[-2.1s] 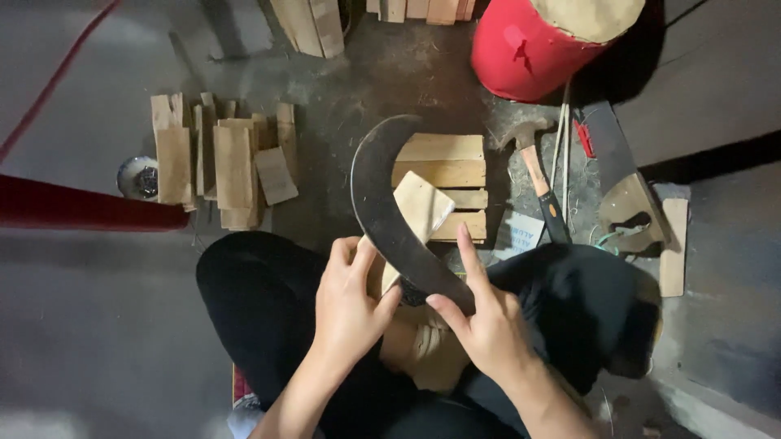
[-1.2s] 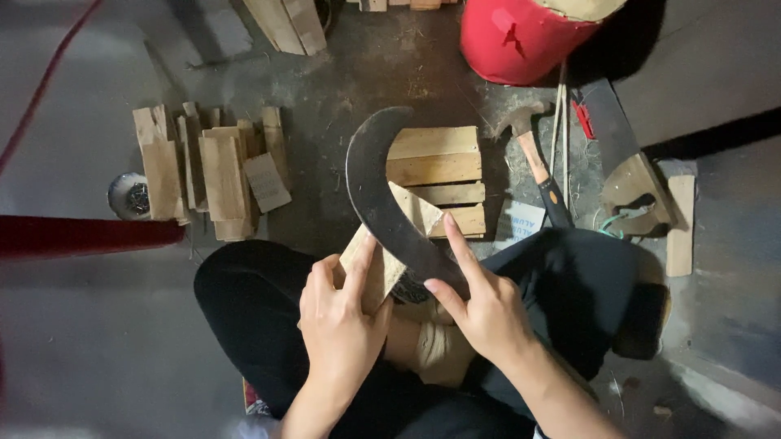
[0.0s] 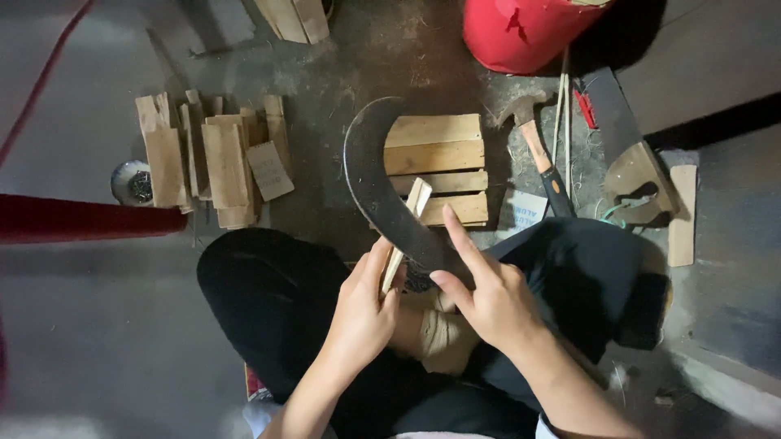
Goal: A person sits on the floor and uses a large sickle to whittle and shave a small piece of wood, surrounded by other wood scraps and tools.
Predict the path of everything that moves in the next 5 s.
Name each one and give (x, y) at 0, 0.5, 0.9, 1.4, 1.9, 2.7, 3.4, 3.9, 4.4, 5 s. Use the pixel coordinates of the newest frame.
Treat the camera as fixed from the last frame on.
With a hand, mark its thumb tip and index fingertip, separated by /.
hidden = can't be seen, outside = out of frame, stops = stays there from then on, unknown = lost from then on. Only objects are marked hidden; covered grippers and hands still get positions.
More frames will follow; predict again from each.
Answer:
large curved sickle: (400, 227) (426, 196) (397, 220) (405, 214) (392, 227) (469, 167) (474, 189) (593, 142) (610, 116) (580, 127)
thin wooden slat: (402, 241) (400, 258) (402, 254) (402, 259) (405, 255) (403, 265) (369, 251) (351, 239) (355, 244) (360, 233)
left hand: (391, 293)/(397, 232) (406, 292)/(413, 234) (392, 304)/(408, 248) (397, 298)/(413, 253) (392, 300)/(408, 243) (396, 301)/(413, 268) (369, 247)/(369, 229) (362, 251)/(346, 217) (368, 260)/(358, 227) (374, 258)/(364, 225)
right hand: (437, 273)/(452, 212) (454, 253)/(470, 197) (429, 262)/(450, 204) (436, 257)/(452, 204) (436, 266)/(468, 194) (478, 215)/(497, 207) (479, 227)/(492, 228) (599, 176)/(617, 148) (603, 137)/(642, 117) (575, 138)/(623, 95)

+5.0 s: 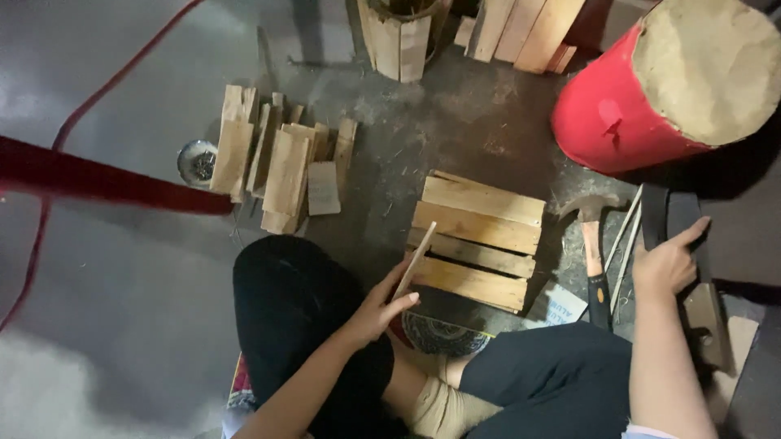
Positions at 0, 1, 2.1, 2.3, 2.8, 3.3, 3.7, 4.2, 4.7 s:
large curved sickle: (655, 238) (653, 267) stops
thin wooden slat: (409, 271) (374, 182) (382, 195) stops
wide pale wooden slat: (287, 173) (287, 173) (287, 173) (287, 173) (306, 161) (423, 231) (475, 282) (505, 280) (503, 276)
rough brown wooden slat: (232, 159) (232, 159) (262, 135) (260, 142) (261, 154) stops
left hand: (413, 299)/(412, 262) (388, 188)/(363, 152) (278, 170)/(256, 120) (281, 158)/(236, 119) (304, 190)/(285, 144) (427, 246)/(425, 226) (461, 325)/(452, 269) (350, 283)/(311, 251) (466, 286)/(457, 257)
right hand: (644, 246)/(712, 222) (612, 324)/(628, 322) (596, 315)/(602, 312) (596, 315)/(606, 312) (594, 319)/(596, 321) (487, 354)/(486, 334) (474, 331)/(465, 350) (496, 321)/(487, 340) (486, 327)/(481, 345)

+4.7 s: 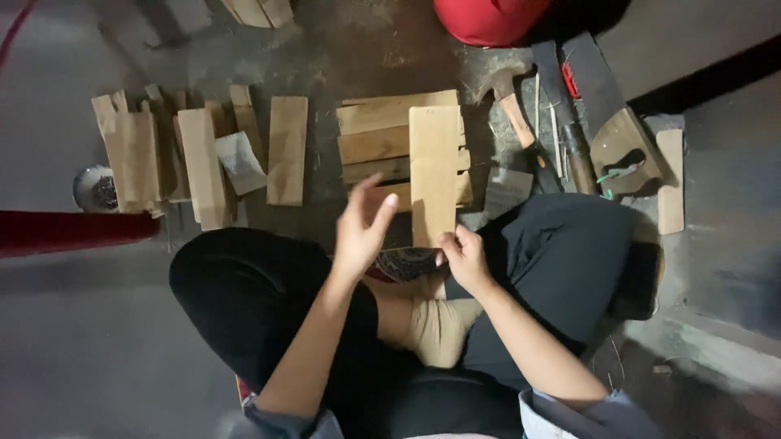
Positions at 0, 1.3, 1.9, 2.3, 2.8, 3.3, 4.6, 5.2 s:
wide pale wooden slat: (434, 177) (388, 180) (387, 182) (388, 164) (386, 164) (389, 170) (386, 138) (384, 150)
sandpaper piece with blue print: (508, 191) (508, 191) (495, 168) (507, 173) (506, 190) stops
left hand: (396, 199)/(381, 177) (394, 207)/(385, 197) (391, 207)/(383, 199) (376, 182)/(370, 173) (389, 198)/(366, 180) (342, 293)/(298, 246) (405, 156)/(376, 121) (414, 158)/(377, 121)
right hand: (439, 232)/(441, 250) (520, 159)/(520, 163) (495, 150)/(500, 152) (512, 163)/(515, 162) (483, 178)/(504, 153) (451, 286)/(466, 261) (489, 176)/(494, 168) (484, 171)/(489, 146)

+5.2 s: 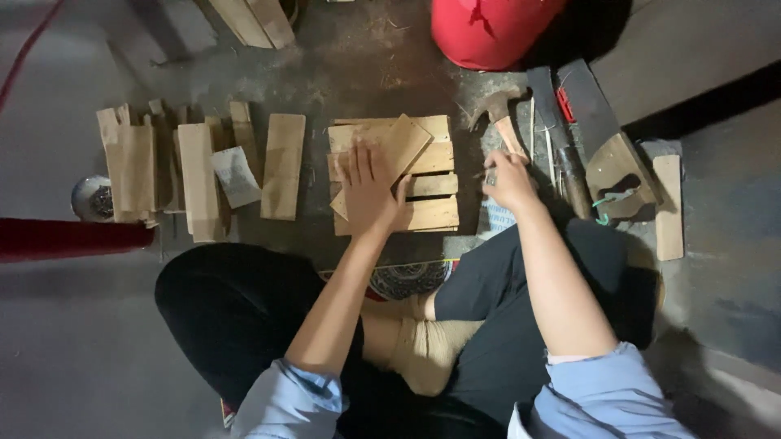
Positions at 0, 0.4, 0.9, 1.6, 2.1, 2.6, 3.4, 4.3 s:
wide pale wooden slat: (382, 168) (384, 167) (385, 182) (378, 251) (365, 234) (373, 246) (230, 253) (201, 258)
sandpaper piece with blue print: (497, 216) (497, 216) (497, 216) (497, 216) (632, 49) (520, 116) (529, 121) (529, 121)
worn grey sandpaper piece: (237, 177) (237, 177) (237, 177) (237, 177) (237, 177) (237, 177) (239, 176) (176, 173)
left hand: (411, 177)/(375, 140) (409, 174)/(374, 148) (406, 210)/(365, 168) (350, 232)/(396, 238) (362, 237)/(396, 234) (352, 243)/(391, 243) (197, 262)/(237, 222) (179, 268)/(207, 222)
right hand: (482, 191)/(487, 166) (535, 159)/(541, 158) (531, 165)/(537, 156) (520, 182)/(521, 173) (605, 104)/(606, 101) (559, 125)/(596, 99) (253, 198)/(254, 184) (416, 168)/(412, 150)

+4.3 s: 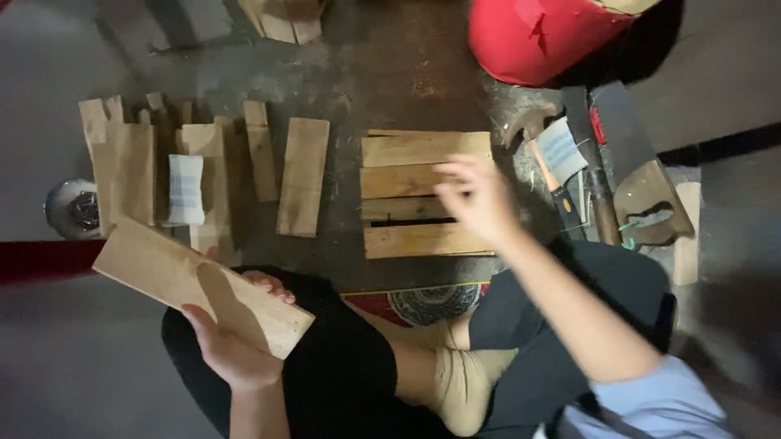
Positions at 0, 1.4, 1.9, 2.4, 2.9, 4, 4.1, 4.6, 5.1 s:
large curved sickle: (591, 159) (502, 277) (449, 256) (440, 253) (401, 315) (466, 239) (446, 259) (387, 339) (378, 366)
wide pale wooden slat: (203, 288) (375, 294) (400, 300) (395, 308) (411, 324) (411, 350) (402, 339) (401, 334) (401, 333)
left hand: (181, 308)/(211, 247) (336, 292)/(400, 289) (354, 297)/(412, 281) (367, 302)/(413, 297) (387, 323)/(443, 307) (379, 339)/(437, 341) (362, 333)/(420, 345) (378, 330)/(426, 360) (385, 330)/(428, 373)
right hand: (442, 190)/(439, 171) (524, 353)/(539, 326) (483, 330)/(496, 301) (448, 291)/(468, 238) (454, 373)/(456, 326) (483, 291)/(495, 275) (479, 326)/(490, 300) (426, 374)/(449, 358) (422, 392)/(412, 339)

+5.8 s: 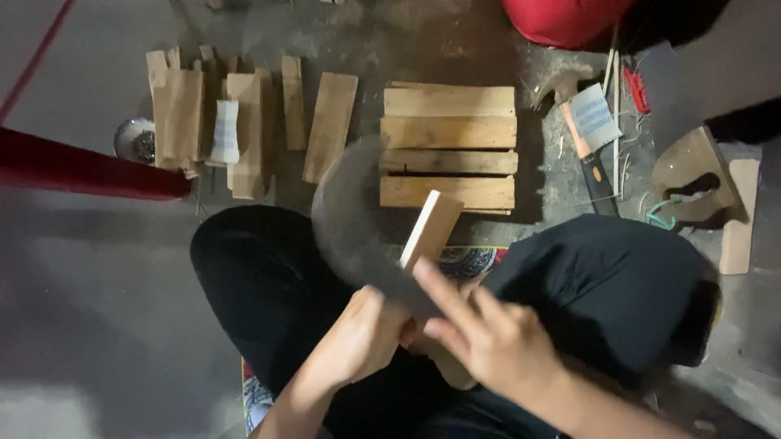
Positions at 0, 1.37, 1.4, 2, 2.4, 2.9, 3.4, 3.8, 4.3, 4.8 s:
large curved sickle: (378, 271) (399, 264) (380, 286) (492, 207) (466, 217) (488, 213) (498, 207) (515, 196) (385, 290) (402, 255)
wide pale wooden slat: (412, 271) (416, 275) (415, 272) (370, 248) (345, 220) (433, 237) (440, 306) (434, 310) (411, 304) (410, 311)
left hand: (409, 321)/(404, 344) (387, 276)/(422, 305) (389, 283)/(425, 297) (354, 227)/(399, 231) (372, 229)/(347, 187) (408, 253)/(349, 235) (436, 308)/(419, 294) (445, 301)/(458, 273) (394, 286)/(426, 307) (396, 277)/(436, 300)
right hand: (426, 322)/(426, 265) (453, 320)/(447, 268) (442, 337)/(433, 284) (502, 248)/(507, 205) (497, 258)/(487, 219) (483, 265)/(499, 281) (500, 311)/(501, 302) (516, 258)/(527, 209) (435, 334)/(428, 282) (447, 301)/(442, 251)

